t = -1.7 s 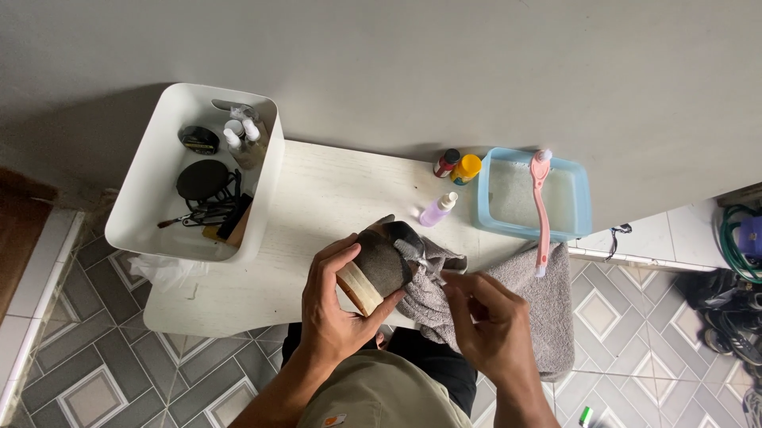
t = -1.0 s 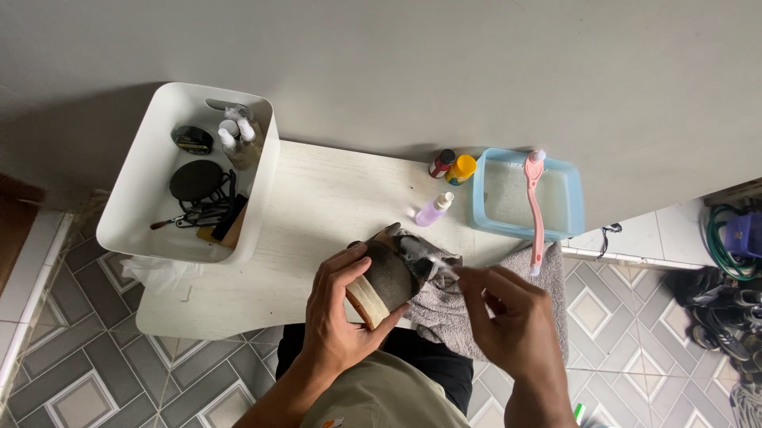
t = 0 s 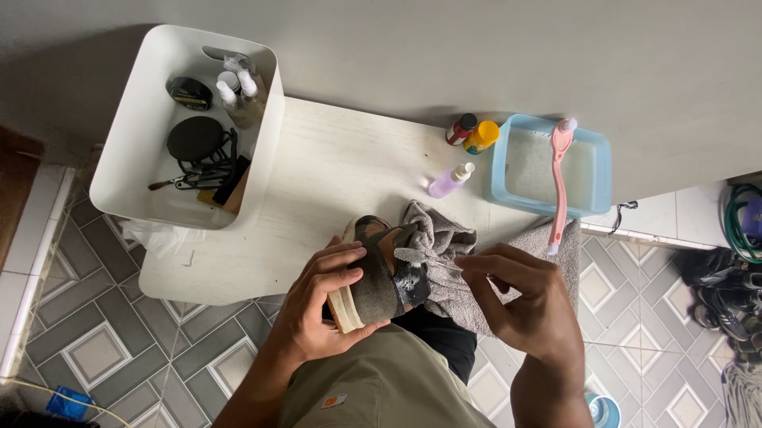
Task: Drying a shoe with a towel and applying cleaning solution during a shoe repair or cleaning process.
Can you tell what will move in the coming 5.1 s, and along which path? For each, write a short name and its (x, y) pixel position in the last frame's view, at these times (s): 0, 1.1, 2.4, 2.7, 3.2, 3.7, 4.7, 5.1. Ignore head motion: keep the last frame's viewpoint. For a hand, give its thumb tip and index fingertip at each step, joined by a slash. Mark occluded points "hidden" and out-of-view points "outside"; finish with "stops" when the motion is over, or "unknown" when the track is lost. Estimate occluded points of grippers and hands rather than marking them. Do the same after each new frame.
brown and black sneaker: (379, 273) (370, 257) (367, 249) (365, 247) (361, 248) (368, 252) (373, 254) (380, 257)
clear-handled toothbrush: (450, 263) (452, 269) (444, 245) (444, 242) (447, 242) (448, 264) (454, 242) (529, 169)
left hand: (385, 321)/(359, 276) (383, 299)/(349, 245) (376, 287)/(349, 227) (373, 285)/(345, 226) (373, 284)/(342, 226) (376, 291)/(350, 231) (379, 302)/(351, 244) (386, 302)/(358, 245)
right hand: (472, 281)/(459, 269) (473, 282)/(457, 271) (456, 253)/(447, 252) (454, 252)/(447, 248) (461, 257)/(450, 253) (468, 268)/(450, 266) (476, 264)/(463, 255) (543, 180)/(533, 177)

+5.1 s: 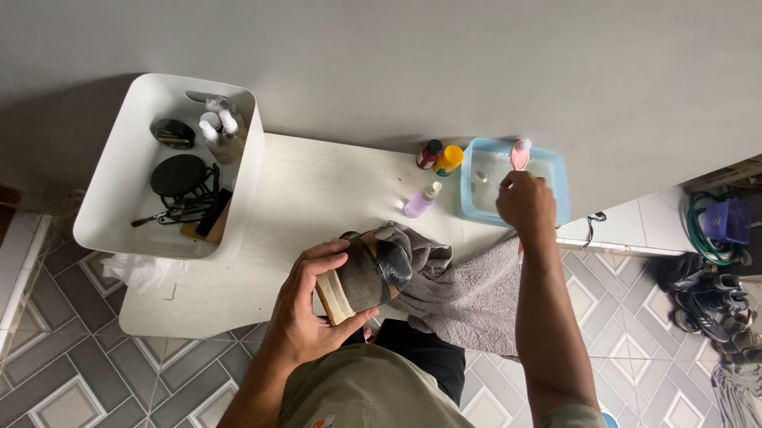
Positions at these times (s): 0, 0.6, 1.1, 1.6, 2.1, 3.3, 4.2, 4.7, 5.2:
clear-handled toothbrush: (499, 185) (503, 204) (433, 254) (433, 277) (427, 263) (431, 285) (437, 263) (430, 254) (428, 285)
left hand: (373, 314)/(343, 260) (375, 310)/(342, 256) (378, 312)/(346, 259) (377, 322)/(351, 269) (368, 332)/(345, 281) (363, 306)/(340, 251) (363, 316)/(348, 260) stops
right hand: (512, 195)/(503, 192) (517, 219)/(515, 213) (445, 268)/(443, 266) (449, 275)/(445, 276) (437, 272)/(437, 270) (434, 283)/(442, 278) (442, 279)/(445, 272) (437, 266)/(443, 260) (436, 287)/(438, 282)

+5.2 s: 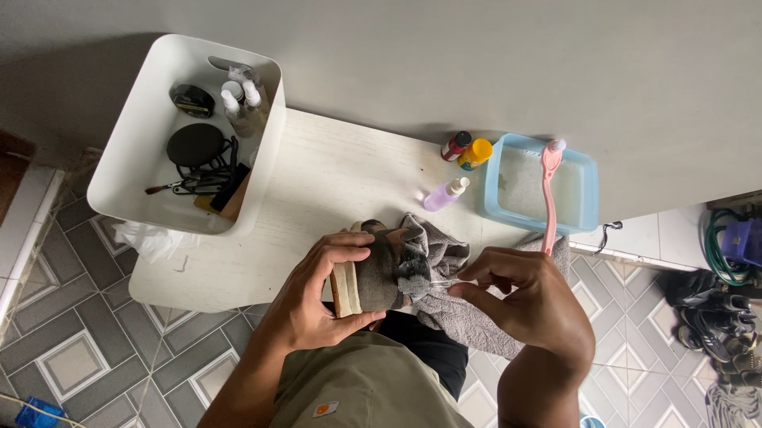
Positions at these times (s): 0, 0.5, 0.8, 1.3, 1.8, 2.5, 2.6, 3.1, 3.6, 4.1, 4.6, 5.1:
brown and black sneaker: (379, 270) (379, 270) (378, 270) (377, 270) (380, 271) (380, 272) (380, 272) (380, 273) (388, 274) (398, 281) (388, 273) (382, 272)
clear-handled toothbrush: (449, 284) (450, 282) (450, 291) (451, 292) (450, 295) (453, 285) (457, 269) (453, 266) (468, 244) (460, 279) (465, 262) (468, 244)
left hand: (382, 310)/(370, 253) (382, 316)/(367, 257) (381, 312)/(368, 255) (378, 312)/(367, 254) (380, 321)/(369, 260) (382, 317)/(372, 259) (381, 318)/(373, 260) (381, 319)/(373, 261) (393, 316)/(373, 258) (412, 316)/(384, 268) (403, 309)/(368, 262) (396, 304)/(360, 257)
right hand: (457, 287)/(460, 282) (453, 288)/(463, 287) (457, 291)/(461, 285) (459, 292)/(463, 288) (455, 293)/(465, 292) (464, 288)/(467, 284) (464, 285)/(468, 282) (461, 283)/(464, 279) (481, 226)/(483, 248) (487, 237)/(490, 255) (488, 227)/(489, 251) (484, 219)/(485, 244)

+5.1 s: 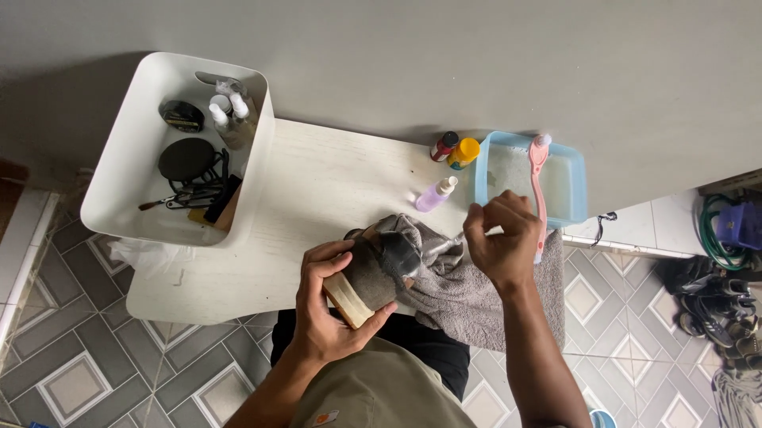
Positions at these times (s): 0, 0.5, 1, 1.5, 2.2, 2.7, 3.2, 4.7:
brown and black sneaker: (373, 272) (372, 270) (373, 273) (379, 272) (387, 282) (391, 291) (389, 288) (378, 279)
clear-handled toothbrush: (457, 241) (446, 241) (434, 262) (443, 264) (461, 234) (444, 256) (442, 264) (446, 262)
left hand: (389, 304)/(349, 259) (385, 304)/(345, 257) (386, 304)/(347, 257) (392, 310)/(357, 262) (401, 319)/(369, 275) (403, 328)/(376, 291) (400, 330)/(373, 299) (393, 315)/(360, 271)
right hand: (471, 215)/(473, 240) (456, 221)/(460, 245) (450, 229)/(451, 253) (468, 226)/(470, 250) (471, 213)/(474, 238) (455, 220)/(468, 249) (445, 231)/(456, 247) (459, 233)/(466, 259)

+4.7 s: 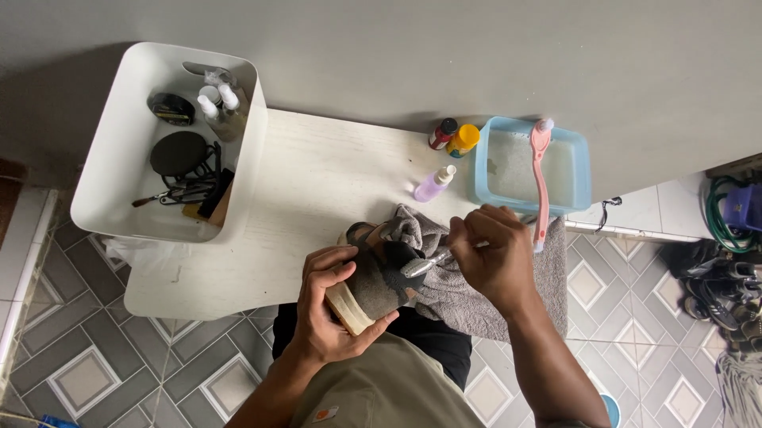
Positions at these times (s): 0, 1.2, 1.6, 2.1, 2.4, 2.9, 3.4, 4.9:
brown and black sneaker: (373, 275) (374, 223) (390, 227) (405, 236) (403, 234) (395, 236) (393, 232) (385, 243)
clear-handled toothbrush: (442, 256) (505, 196) (489, 243) (458, 228) (473, 219) (466, 233) (458, 238) (428, 242)
left hand: (389, 310)/(354, 268) (362, 209)/(365, 199) (386, 203)/(390, 204) (397, 216)/(399, 219) (396, 217)/(398, 220) (393, 216)/(394, 219) (388, 209)/(390, 214) (383, 234)/(381, 235)
right hand: (454, 226)/(462, 251) (513, 200)/(508, 195) (501, 220)/(493, 249) (476, 193)/(488, 238) (486, 193)/(499, 232) (478, 201)/(496, 236) (473, 204)/(485, 241) (431, 202)/(461, 239)

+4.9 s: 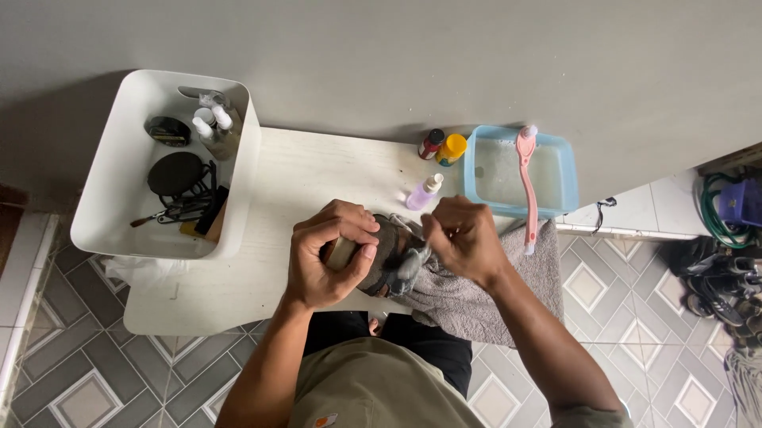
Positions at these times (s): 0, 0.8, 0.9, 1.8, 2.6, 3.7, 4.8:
brown and black sneaker: (379, 256) (393, 254) (393, 249) (392, 229) (397, 238) stops
clear-handled toothbrush: (423, 253) hidden hidden hidden hidden hidden (468, 226)
small purple spray bottle: (424, 193) (424, 193) (424, 193) (442, 255) (422, 174) (425, 166) (423, 164)
left hand: (376, 246)/(375, 248) (381, 233)/(382, 236) (385, 229)/(385, 232) (391, 204)/(388, 208) (388, 211)/(387, 216) (391, 207)/(389, 211) (392, 214)/(392, 215)
right hand: (424, 214)/(455, 249) (431, 216)/(456, 194) (417, 202)/(452, 174) (431, 262)/(422, 221) (410, 169)/(427, 144) (419, 159)/(436, 136) (474, 228)/(460, 227)

